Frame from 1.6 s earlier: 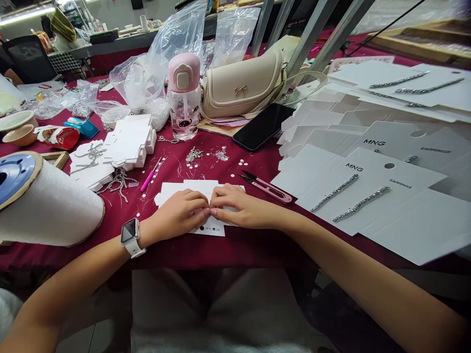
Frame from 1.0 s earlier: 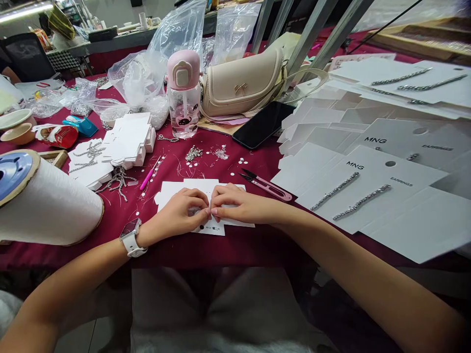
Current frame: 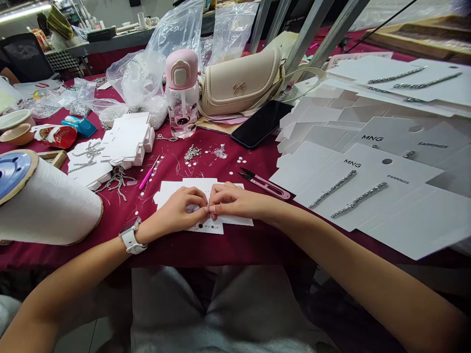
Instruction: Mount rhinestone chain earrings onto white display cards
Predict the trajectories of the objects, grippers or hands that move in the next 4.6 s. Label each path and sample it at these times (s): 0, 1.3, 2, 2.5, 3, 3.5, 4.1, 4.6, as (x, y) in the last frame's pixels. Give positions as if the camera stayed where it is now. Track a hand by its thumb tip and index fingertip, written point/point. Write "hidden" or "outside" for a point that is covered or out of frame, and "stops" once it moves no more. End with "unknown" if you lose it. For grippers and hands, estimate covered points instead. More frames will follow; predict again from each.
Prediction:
white display card with earrings: (202, 206) (203, 206) (202, 205) (203, 205) (203, 204) (202, 204) (198, 201) (206, 177)
left hand: (210, 210)/(209, 219) (212, 210)/(210, 216) (210, 210)/(210, 216) (211, 209)/(211, 216) (208, 203)/(207, 212) (203, 195)/(203, 205) (191, 224)/(199, 193) (175, 185)/(179, 178)
right hand: (208, 212)/(212, 222) (208, 211)/(213, 221) (209, 211)/(213, 221) (208, 210)/(214, 221) (207, 206)/(214, 217) (214, 212)/(211, 217) (213, 223)/(197, 201) (234, 177)/(225, 177)

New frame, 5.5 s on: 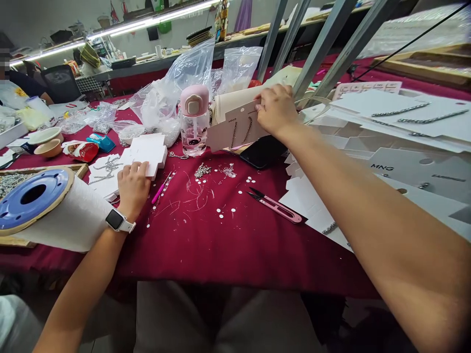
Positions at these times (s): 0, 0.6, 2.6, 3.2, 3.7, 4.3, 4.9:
white display card: (145, 153) (148, 148) (216, 239) stops
rhinestone chain earring: hidden hidden hidden hidden (187, 213) (203, 192) (215, 196)
rhinestone chain earring: hidden hidden hidden hidden (189, 219) (189, 205) hidden
left hand: (148, 175)/(148, 163) (145, 168)/(148, 156) (142, 187)/(138, 191) (141, 189)/(143, 190) (187, 196)/(186, 193) (185, 192)/(183, 190) (201, 228)/(196, 202)
right hand: (252, 106)/(253, 102) (241, 138)/(238, 122) (242, 257)/(219, 260) (215, 190)/(209, 193) (206, 201)/(198, 190) (207, 196)/(208, 197) (217, 194)/(211, 194)

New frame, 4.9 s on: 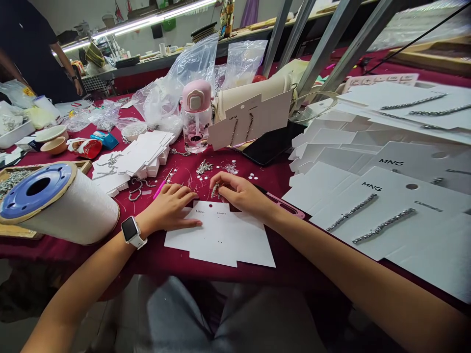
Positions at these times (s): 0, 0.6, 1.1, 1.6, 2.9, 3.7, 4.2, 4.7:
white display card: (217, 233) (212, 226) (207, 221) (207, 224) (206, 222) (205, 227) (223, 229) (223, 230)
rhinestone chain earring: (216, 191) (216, 200) (219, 212) (209, 204) (206, 206) (209, 238) (219, 240) (217, 244)
left hand: (201, 223)/(197, 198) (200, 218)/(187, 200) (192, 199)/(193, 193) (200, 202)/(201, 199) (193, 201)/(193, 199) (202, 214)/(195, 205) (217, 222)/(216, 200) (212, 217)/(203, 215)
right hand: (218, 190)/(212, 189) (209, 190)/(210, 197) (206, 199)/(207, 199) (208, 202)/(198, 200) (205, 201)/(201, 189) (201, 220)/(212, 230) (230, 168)/(225, 180) (206, 181)/(206, 186)

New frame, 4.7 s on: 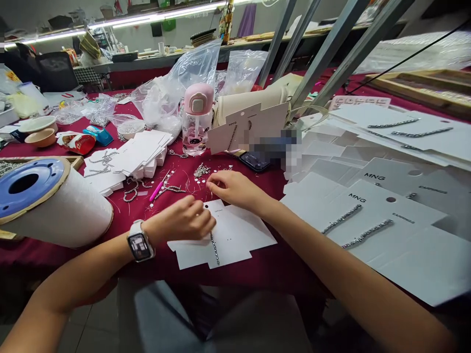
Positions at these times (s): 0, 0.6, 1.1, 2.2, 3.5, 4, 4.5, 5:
white display card: (223, 235) (213, 237) (213, 236) (223, 232) (223, 233) (222, 235) (220, 232) (214, 215)
rhinestone chain earring: (215, 249) (215, 252) (215, 251) (212, 242) (207, 235) (209, 242) (209, 242) (203, 220)
rhinestone chain earring: (169, 187) (159, 193) (155, 198) (200, 167) (236, 215) (221, 210) (220, 203) (221, 216)
left hand: (212, 221)/(202, 220) (210, 230)/(202, 233) (210, 231)/(200, 232) (205, 213)/(194, 207) (207, 219)/(200, 207) (208, 213)/(199, 207) (208, 222)/(205, 203) (205, 204)/(206, 187)
right hand: (205, 184)/(204, 189) (165, 184)/(165, 183) (159, 183)/(160, 182) (192, 160)/(197, 155) (210, 251)/(218, 260) (218, 201)/(219, 200) (214, 200)/(213, 200) (216, 187)/(211, 177)

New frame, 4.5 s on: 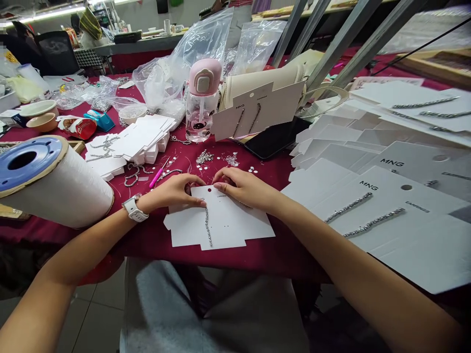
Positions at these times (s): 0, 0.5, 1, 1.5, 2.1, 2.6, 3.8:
white display card: (219, 217) (213, 198) (211, 178) (208, 175) (210, 175) (205, 191) (205, 191)
rhinestone chain earring: (208, 227) (202, 205) (202, 181) (203, 198) (202, 204) (211, 190) (218, 182)
rhinestone chain earring: (221, 188) (221, 200) (220, 213) stops
left hand: (207, 207)/(205, 189) (205, 188)/(207, 171) (203, 168)/(218, 154) (205, 148)/(204, 143) (195, 164)/(191, 154) (192, 165)/(188, 153) (222, 196)/(224, 179)
right hand: (214, 185)/(213, 185) (216, 171)/(213, 161) (224, 166)/(226, 147) (223, 167)/(222, 149) (209, 204)/(210, 201) (224, 191)/(222, 189) (215, 169)/(217, 180)

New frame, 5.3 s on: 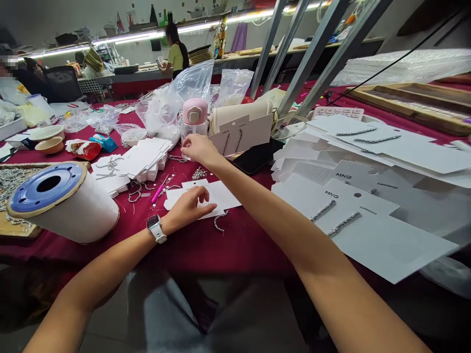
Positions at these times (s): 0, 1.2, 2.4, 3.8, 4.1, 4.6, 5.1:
white display card: (205, 199) (202, 205) (202, 211) (211, 226) (224, 238) (220, 243) (222, 239)
rhinestone chain earring: (217, 223) (206, 203) (212, 211) (220, 226) (227, 249) stops
left hand: (215, 205)/(206, 203) (193, 192)/(188, 189) (194, 191)/(188, 196) (210, 211)/(204, 206) (216, 230)/(222, 206) (217, 231)/(225, 211) (219, 231)/(225, 215)
right hand: (183, 151)/(181, 149) (199, 189)/(199, 190) (200, 195)/(200, 199) (203, 201)/(202, 203) (176, 188)/(176, 187) (150, 189)/(151, 188) (165, 174)/(163, 175)

